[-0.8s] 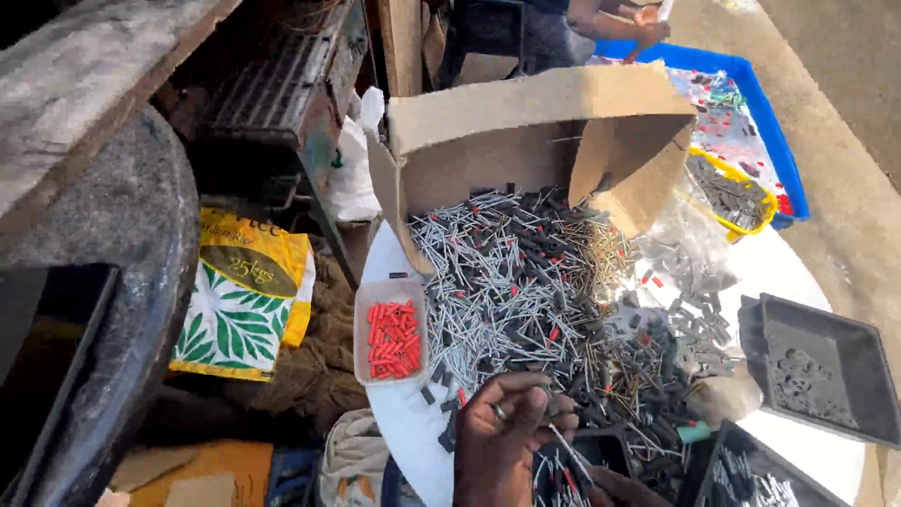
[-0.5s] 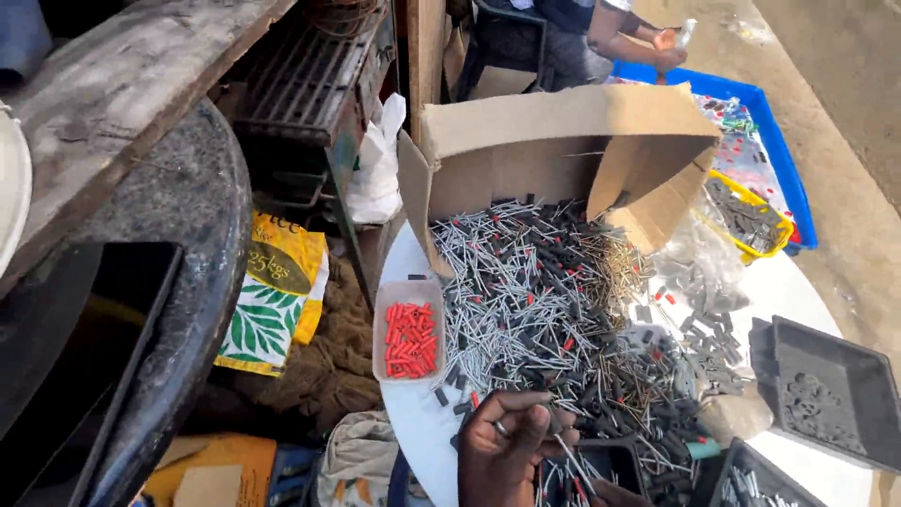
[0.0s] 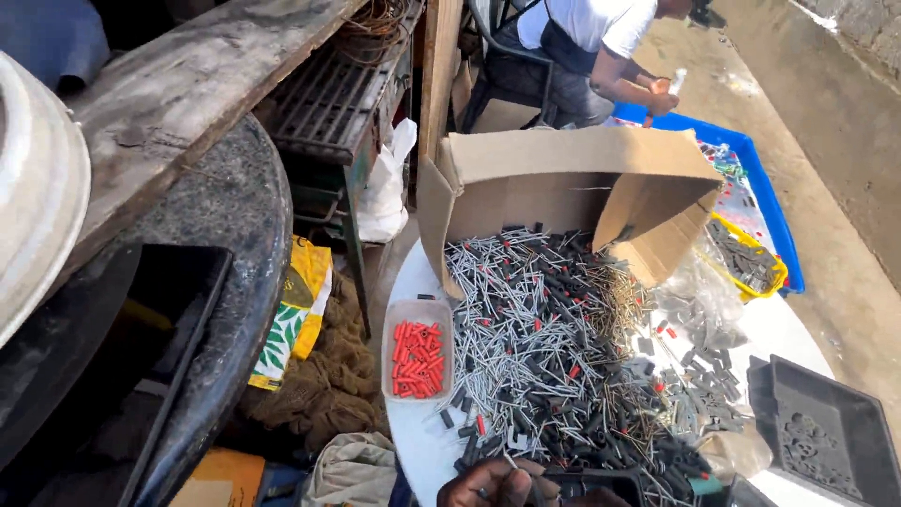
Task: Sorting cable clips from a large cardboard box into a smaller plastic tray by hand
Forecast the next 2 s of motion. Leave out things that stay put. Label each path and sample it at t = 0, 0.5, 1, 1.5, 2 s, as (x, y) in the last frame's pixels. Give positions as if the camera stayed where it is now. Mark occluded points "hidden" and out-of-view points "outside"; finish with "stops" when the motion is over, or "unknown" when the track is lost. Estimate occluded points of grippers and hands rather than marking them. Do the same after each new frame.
small bunch of silver cable clip nails: (515, 466) (506, 472) (497, 477) (553, 506) outside

